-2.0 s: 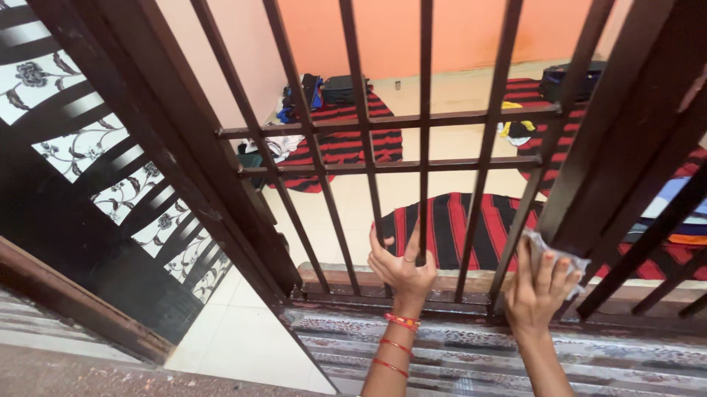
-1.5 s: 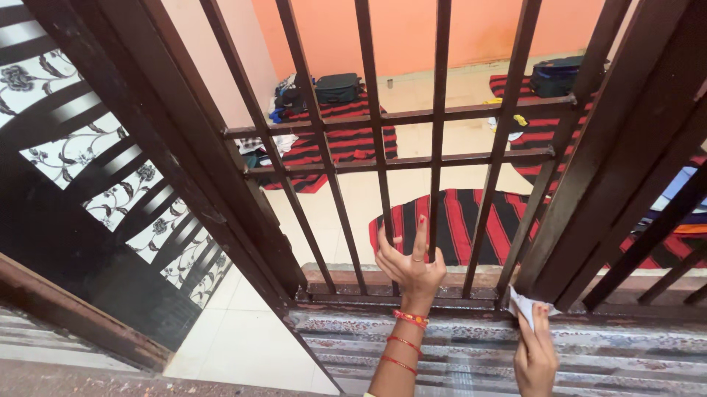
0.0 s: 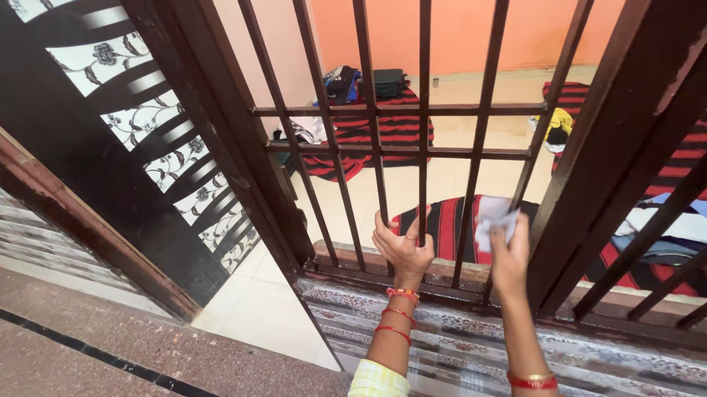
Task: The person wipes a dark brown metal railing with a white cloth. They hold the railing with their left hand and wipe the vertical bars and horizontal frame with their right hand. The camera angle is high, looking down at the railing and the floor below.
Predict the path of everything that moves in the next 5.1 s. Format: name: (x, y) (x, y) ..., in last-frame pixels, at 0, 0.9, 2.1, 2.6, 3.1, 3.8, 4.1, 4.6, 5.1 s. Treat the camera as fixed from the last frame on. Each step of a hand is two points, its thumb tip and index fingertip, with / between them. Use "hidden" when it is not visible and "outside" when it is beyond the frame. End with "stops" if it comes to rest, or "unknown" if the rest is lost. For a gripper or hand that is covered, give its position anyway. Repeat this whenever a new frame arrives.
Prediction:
white cloth: (494, 223) (467, 276) (352, 278) (329, 271) (437, 292) (484, 292) (471, 204) (448, 236) (567, 327)
left hand: (424, 232)/(426, 207) (425, 230)/(422, 211) (423, 230)/(421, 215) (422, 229)/(422, 217) (424, 229)/(420, 215) (420, 230)/(416, 217) (420, 227)/(417, 217) (426, 229)/(422, 216) (420, 229)/(423, 217)
right hand: (496, 229)/(500, 213) (472, 296)/(467, 268) (358, 282)/(358, 261) (335, 278)/(334, 256) (439, 299)/(440, 286) (497, 308)/(496, 284) (478, 209)/(487, 181) (461, 238)/(459, 224) (590, 345)/(591, 335)

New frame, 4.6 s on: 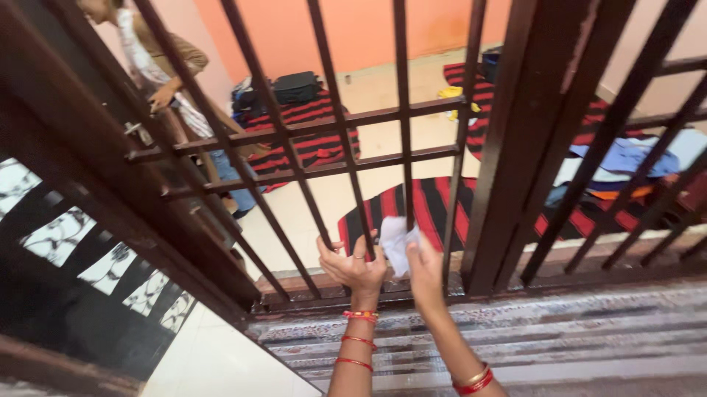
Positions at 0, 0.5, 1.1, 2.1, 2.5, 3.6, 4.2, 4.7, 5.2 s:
white cloth: (397, 243) (522, 297) (646, 151) outside (685, 152) (598, 270) (582, 276) (603, 274) (565, 280)
right hand: (410, 242)/(404, 228) (544, 308)/(543, 299) (662, 154)/(639, 152) outside (703, 145)/(685, 143) (592, 300)/(588, 262) (580, 301)/(582, 270) (618, 269)/(618, 270) (575, 275)/(574, 279)

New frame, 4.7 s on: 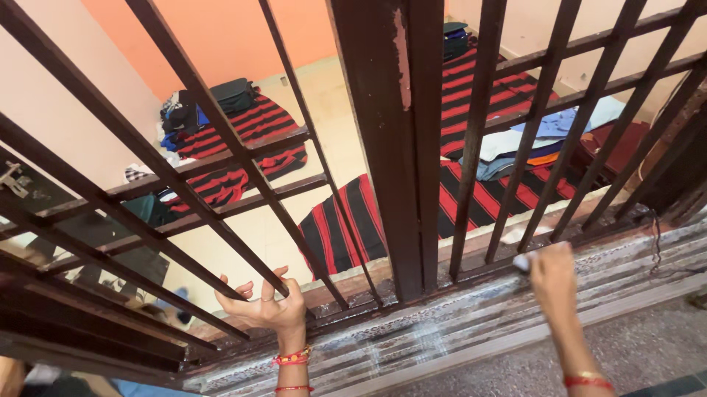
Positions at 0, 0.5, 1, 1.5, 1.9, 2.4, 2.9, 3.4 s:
white cloth: (524, 262) (492, 273) (485, 280) (603, 245) (537, 261) (519, 276) (563, 256) (481, 284)
left hand: (281, 279)/(279, 264) (282, 277)/(282, 264) (285, 273)/(282, 257) (279, 285)/(275, 261) (279, 287)/(273, 268) (284, 297)/(283, 278) (287, 295)/(286, 285) (287, 295)/(285, 287)
right hand: (535, 257)/(536, 257) (499, 266)/(500, 269) (481, 286)/(479, 271) (613, 235)/(614, 241) (522, 256)/(522, 256) (513, 287)/(502, 270) (565, 258)/(568, 231) (486, 296)/(466, 278)

